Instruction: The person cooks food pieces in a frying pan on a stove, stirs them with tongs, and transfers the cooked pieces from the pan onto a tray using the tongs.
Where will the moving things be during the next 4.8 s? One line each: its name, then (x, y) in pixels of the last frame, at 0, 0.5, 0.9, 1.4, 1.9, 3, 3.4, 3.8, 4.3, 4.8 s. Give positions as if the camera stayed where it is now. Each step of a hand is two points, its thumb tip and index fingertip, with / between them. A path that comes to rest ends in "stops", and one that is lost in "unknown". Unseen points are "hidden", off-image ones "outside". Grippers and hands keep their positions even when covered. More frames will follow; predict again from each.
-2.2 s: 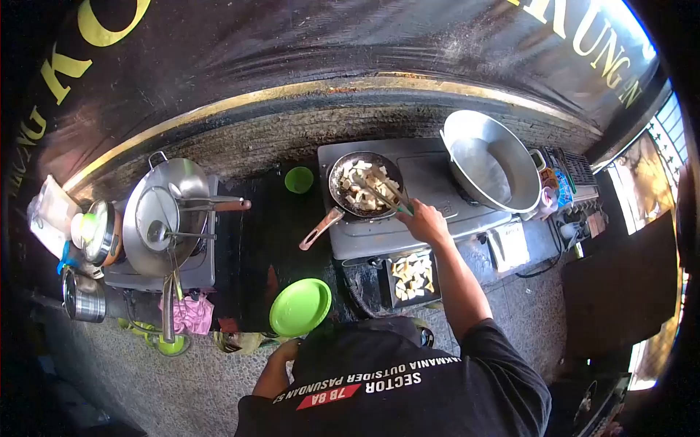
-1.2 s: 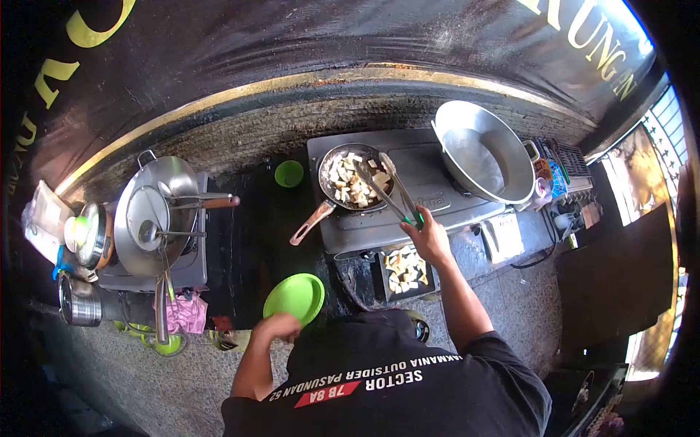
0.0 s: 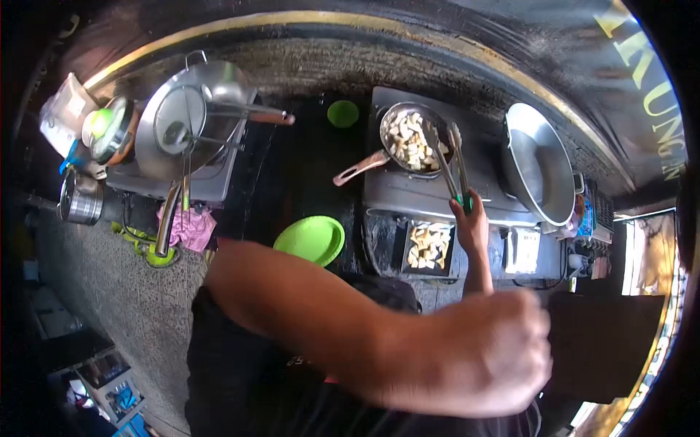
small frying pan with brown handle: (416, 139) (416, 139) (416, 139) (416, 139) (416, 139) (419, 154) (420, 180) (428, 210) (436, 221) (448, 237)
metal tongs with green grips: (453, 168) (466, 179) (471, 185) (472, 184) (460, 170) (454, 203) (440, 237) (461, 254) (489, 275) (500, 285)
left hand: (517, 363)/(516, 349) (401, 243)/(400, 249) (406, 222)/(401, 235) (409, 233)/(395, 233) (366, 165)/(360, 167) (376, 211)/(362, 222) (380, 244)/(370, 254) (393, 275)/(382, 284) (402, 290)/(388, 296) (406, 304)/(395, 309)
right hand: (451, 202)/(471, 190) (463, 211)/(481, 200) (468, 218)/(484, 208) (467, 217)/(484, 208) (456, 204)/(475, 193) (462, 239)/(479, 222) (453, 266)/(456, 254) (477, 289)/(470, 282) (505, 305)/(508, 291) (517, 304)/(520, 289)

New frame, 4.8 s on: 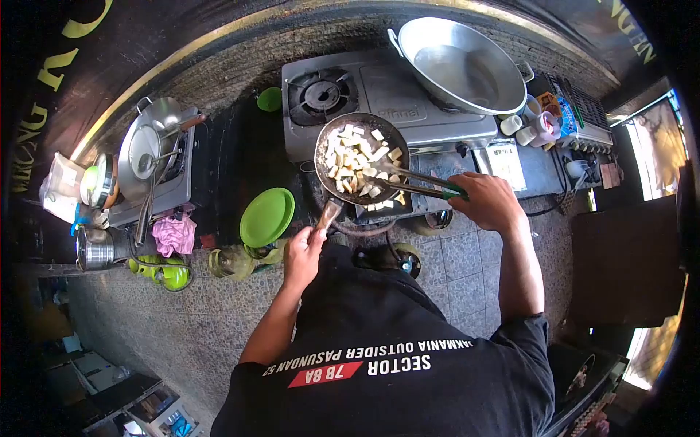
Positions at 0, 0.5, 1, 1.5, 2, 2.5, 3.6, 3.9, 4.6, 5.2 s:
small frying pan with brown handle: (361, 158) (361, 163) (348, 160) (318, 157) (326, 160) (335, 163) (342, 167) (333, 165) (341, 166) (334, 166)
metal tongs with green grips: (421, 182) (421, 182) (422, 179) (430, 186) (418, 192) (412, 182) (402, 171) (405, 169) (396, 174) (401, 172)
left hand: (322, 230)/(321, 241) (323, 234)/(323, 244) (315, 229)/(318, 241) (296, 228)/(301, 238) unknown
right hand: (454, 199)/(455, 182) (457, 201)/(456, 187) (459, 203)/(459, 196) (458, 212)/(458, 206) (439, 214)/(441, 213) (448, 205)/(454, 183) (435, 194)/(437, 182) (442, 198)/(442, 191) (424, 192)/(435, 189) (435, 192)/(440, 188)

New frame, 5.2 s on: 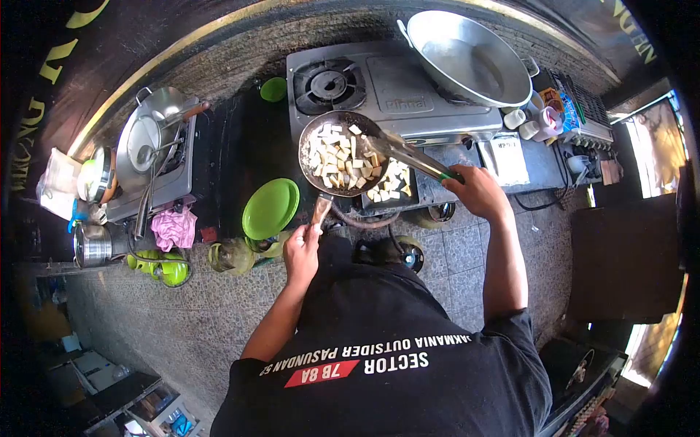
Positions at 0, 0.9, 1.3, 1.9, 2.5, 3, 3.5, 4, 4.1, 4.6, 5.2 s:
small frying pan with brown handle: (343, 154) (342, 159) (344, 159) (318, 153) (347, 157) (363, 164) (360, 166) (362, 164) stops
metal tongs with green grips: (413, 160) (409, 164) (415, 156) (426, 183) (423, 168) (427, 160) (423, 162) stops
left hand: (316, 226)/(318, 234) (315, 228)/(317, 239) (315, 229)/(318, 240) (301, 225)/(308, 234) (317, 228)/(322, 238) (325, 230)/(326, 241) (325, 233)/(326, 243) (324, 230)/(325, 242) stops
right hand: (447, 179)/(451, 176) (443, 179)/(444, 172) (453, 174)/(452, 167) (451, 200)/(452, 198) (461, 195)/(462, 175) (466, 177)/(459, 151) (461, 174)/(455, 156) (456, 176)/(459, 160) (456, 174)/(455, 157) (459, 171)/(454, 158) (454, 171)/(458, 165)

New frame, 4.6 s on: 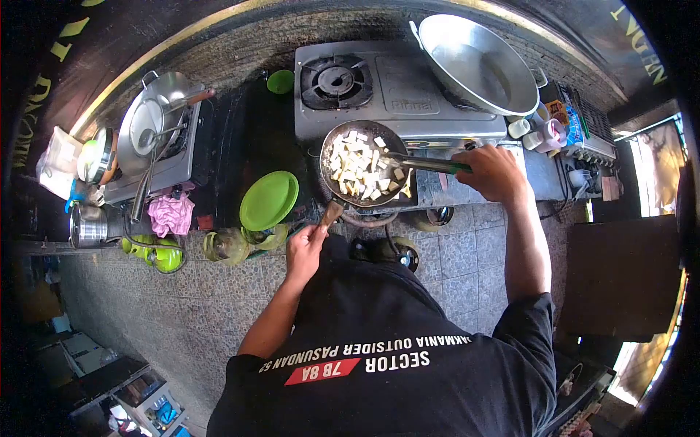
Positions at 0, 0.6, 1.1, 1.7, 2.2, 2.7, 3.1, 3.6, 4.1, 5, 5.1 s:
small frying pan with brown handle: (364, 164) (365, 159) (349, 154) (348, 150) (372, 156) (356, 156) (345, 150) (358, 154) (377, 167) (370, 160) (357, 154)
metal tongs with green grips: (424, 164) (421, 164) (443, 153) (444, 149) (429, 156) (443, 157) (425, 180) (437, 158) (432, 165) (436, 158) (443, 154)
left hand: (324, 226)/(324, 238) (325, 222)/(325, 234) (317, 220)/(319, 229) (315, 219)/(316, 227) (334, 221)/(329, 231) (324, 220)/(324, 228) (315, 219)/(317, 227) (323, 218)/(325, 228) (330, 223)/(328, 235) (326, 218)/(327, 230) (315, 215)/(316, 225)
right hand: (462, 175)/(457, 162) (456, 175)/(461, 170) (474, 174)/(477, 167) (470, 179)/(476, 165) (457, 167)/(468, 162) (476, 174)/(478, 173) (451, 195)/(452, 199) (477, 179)/(477, 171) (469, 171)/(459, 150) (476, 166)/(471, 154) (484, 169)/(480, 157)

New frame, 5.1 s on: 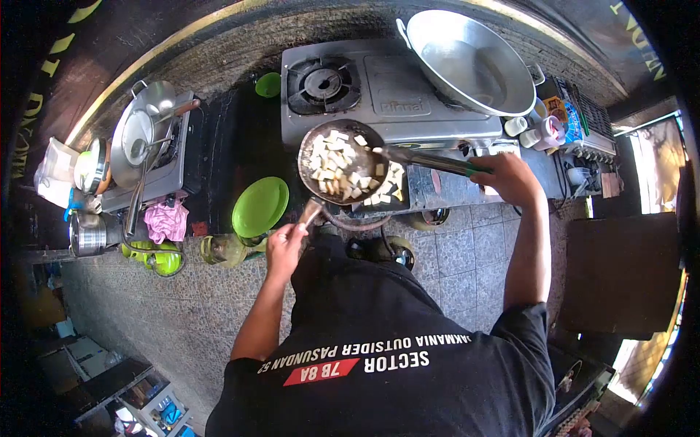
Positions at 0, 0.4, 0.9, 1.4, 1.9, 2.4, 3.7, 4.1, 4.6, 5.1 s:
small frying pan with brown handle: (343, 162) (310, 134) (343, 154) (349, 168) (339, 168) (337, 165) (301, 152) (302, 154) (308, 156) (307, 158)
metal tongs with green grips: (431, 162) (427, 192) (454, 170) (383, 196) (360, 192) (348, 187) (399, 196) (403, 198) (402, 198) (411, 200)
left hand: (302, 225)/(304, 235) (280, 210)/(285, 219) (301, 218)/(302, 229) (296, 228)/(298, 236) (288, 228)/(290, 235) (289, 227)/(290, 234) (270, 219)/(275, 230) (272, 221)/(276, 231) (275, 223)/(280, 233) (276, 225)/(280, 235)
right hand: (474, 178)/(470, 164) (453, 206)/(451, 205) (475, 204)/(483, 191) (413, 212)/(431, 221) (395, 209)/(404, 226) (382, 207)/(394, 213) (417, 217)/(420, 229) (421, 219)/(423, 231) (419, 219)/(422, 231) (427, 222)/(429, 232)

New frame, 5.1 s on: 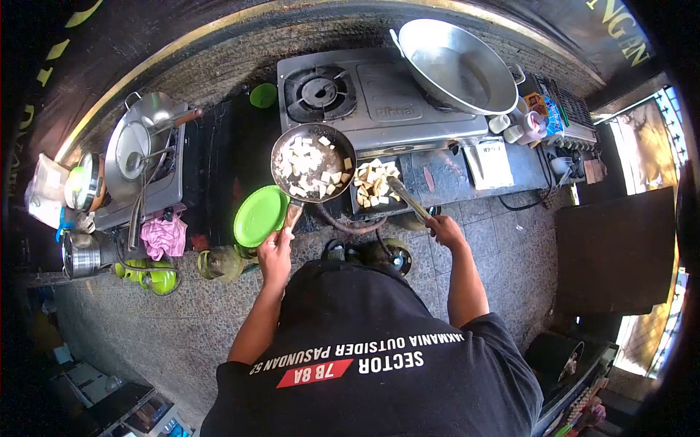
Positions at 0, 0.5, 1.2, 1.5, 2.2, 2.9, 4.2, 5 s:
small frying pan with brown handle: (313, 163) (320, 165) (351, 194) (345, 193) (350, 193) (338, 175) (307, 159) (311, 161)
metal tongs with green grips: (410, 199) (429, 171) (411, 180) (401, 204) (358, 200) (380, 202) (402, 204) (405, 205)
left hand: (287, 229)/(291, 239) (291, 230)/(293, 240) (293, 238)/(292, 245) (285, 241)/(286, 251) (295, 248)/(294, 256) (297, 235)/(299, 245) (279, 225)/(286, 234) (282, 228)/(288, 237)
right hand: (427, 217)/(429, 227) (460, 196)/(464, 213) (438, 170)/(466, 173) (430, 187)/(447, 192) (392, 213)/(411, 220) (414, 220)/(422, 228) (424, 220)/(431, 229) (428, 218)/(435, 226)

